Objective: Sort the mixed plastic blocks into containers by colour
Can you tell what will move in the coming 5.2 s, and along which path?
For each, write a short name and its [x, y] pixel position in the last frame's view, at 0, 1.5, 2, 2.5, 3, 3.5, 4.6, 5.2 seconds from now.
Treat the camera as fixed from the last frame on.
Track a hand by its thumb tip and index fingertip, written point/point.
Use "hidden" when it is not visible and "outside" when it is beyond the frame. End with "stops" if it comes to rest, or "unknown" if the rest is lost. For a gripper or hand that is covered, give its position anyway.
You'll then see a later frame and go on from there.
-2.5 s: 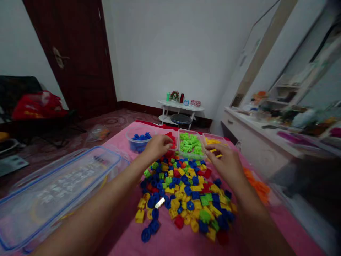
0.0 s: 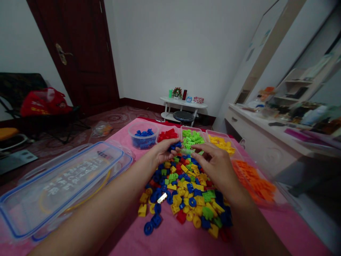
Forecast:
right hand: [194, 153]/[190, 148] [180, 177]/[179, 173] [205, 164]/[204, 161] [206, 169]/[206, 170] [192, 161]/[190, 158] [191, 163]/[188, 161] [205, 147]/[202, 145] [201, 167]/[193, 157]

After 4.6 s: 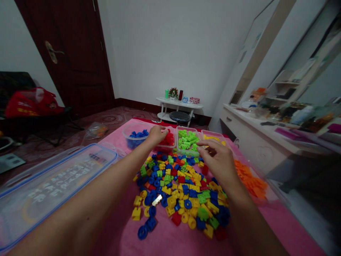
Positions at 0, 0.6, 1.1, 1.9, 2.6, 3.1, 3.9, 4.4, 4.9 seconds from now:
handful of blue blocks: hidden hidden hidden [172, 161] [178, 163] [178, 161] [180, 156] [171, 149] hidden
left hand: [168, 130]/[167, 130] [179, 166]/[181, 169] [178, 173]/[180, 171] [179, 151]/[183, 155] [181, 145]/[187, 159] [182, 143]/[189, 160] [186, 148]/[188, 155] [178, 141]/[179, 142] [154, 132]/[152, 127]
right hand: [199, 147]/[196, 145] [196, 167]/[188, 157] [195, 169]/[189, 161] [192, 169]/[187, 163] [188, 159]/[185, 156] [183, 158]/[183, 151] [191, 151]/[192, 144] [189, 149]/[188, 145] [186, 153]/[184, 150]

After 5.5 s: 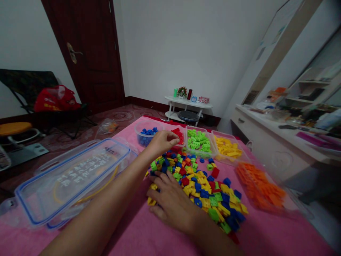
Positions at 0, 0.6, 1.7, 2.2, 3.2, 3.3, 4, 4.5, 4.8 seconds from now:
handful of blue blocks: hidden hidden hidden [177, 150] [185, 157] [180, 145] hidden hidden hidden
left hand: [178, 140]/[179, 141] [167, 167]/[173, 161] [169, 164]/[172, 164] [180, 149]/[184, 148] [191, 148]/[193, 151] [186, 138]/[188, 140] [160, 126]/[160, 124] [178, 163]/[180, 160] [176, 165]/[176, 163]
right hand: [149, 211]/[146, 198] [190, 181]/[186, 173] [183, 175]/[180, 170] [187, 176]/[184, 175] [198, 154]/[195, 154] [202, 151]/[200, 152] [227, 150]/[224, 149] [208, 189]/[197, 175] [198, 192]/[194, 179]

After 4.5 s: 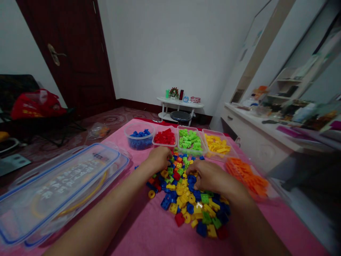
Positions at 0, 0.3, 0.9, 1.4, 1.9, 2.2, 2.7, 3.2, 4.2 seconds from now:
handful of blue blocks: hidden hidden hidden hidden [193, 170] [184, 155] [171, 150] hidden hidden
left hand: [169, 163]/[171, 160] [167, 165]/[168, 163] [171, 166]/[175, 162] [168, 166]/[174, 163] [172, 166]/[173, 163] [182, 156]/[183, 155] [176, 145]/[178, 145] [153, 131]/[154, 129] [165, 153]/[168, 154]
right hand: [198, 186]/[187, 174] [189, 189]/[185, 178] [192, 175]/[188, 172] [195, 177]/[189, 173] [193, 172]/[191, 171] [189, 154]/[186, 153] [188, 153]/[185, 151] [204, 149]/[203, 147] [197, 161]/[194, 156]

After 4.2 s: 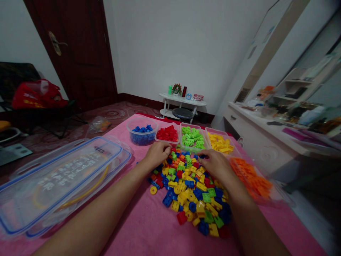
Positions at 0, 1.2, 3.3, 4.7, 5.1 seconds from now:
left hand: [168, 150]/[171, 151] [173, 152]/[180, 148] [172, 125]/[173, 125] [187, 147]/[190, 149] [185, 158]/[189, 158]
right hand: [201, 159]/[197, 155] [193, 158]/[187, 154] [197, 155]/[193, 154] [165, 183]/[165, 177] [225, 193]/[221, 185]

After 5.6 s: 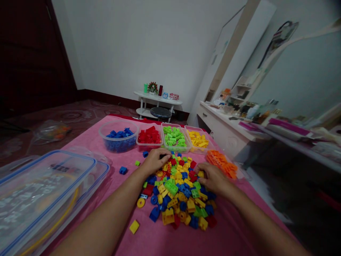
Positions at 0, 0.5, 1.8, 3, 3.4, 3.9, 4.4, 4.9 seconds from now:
left hand: [170, 156]/[173, 157] [169, 155]/[173, 157] [169, 154]/[173, 156] [169, 154]/[173, 156] [169, 154]/[172, 156] [172, 154]/[167, 166] [168, 149]/[169, 157] [167, 148]/[169, 157]
right hand: [202, 179]/[196, 174] [189, 170]/[182, 166] [192, 157]/[190, 157] [202, 150]/[195, 149] [189, 151]/[185, 150] [182, 154]/[179, 153] [176, 158]/[174, 157] [176, 155]/[174, 152]

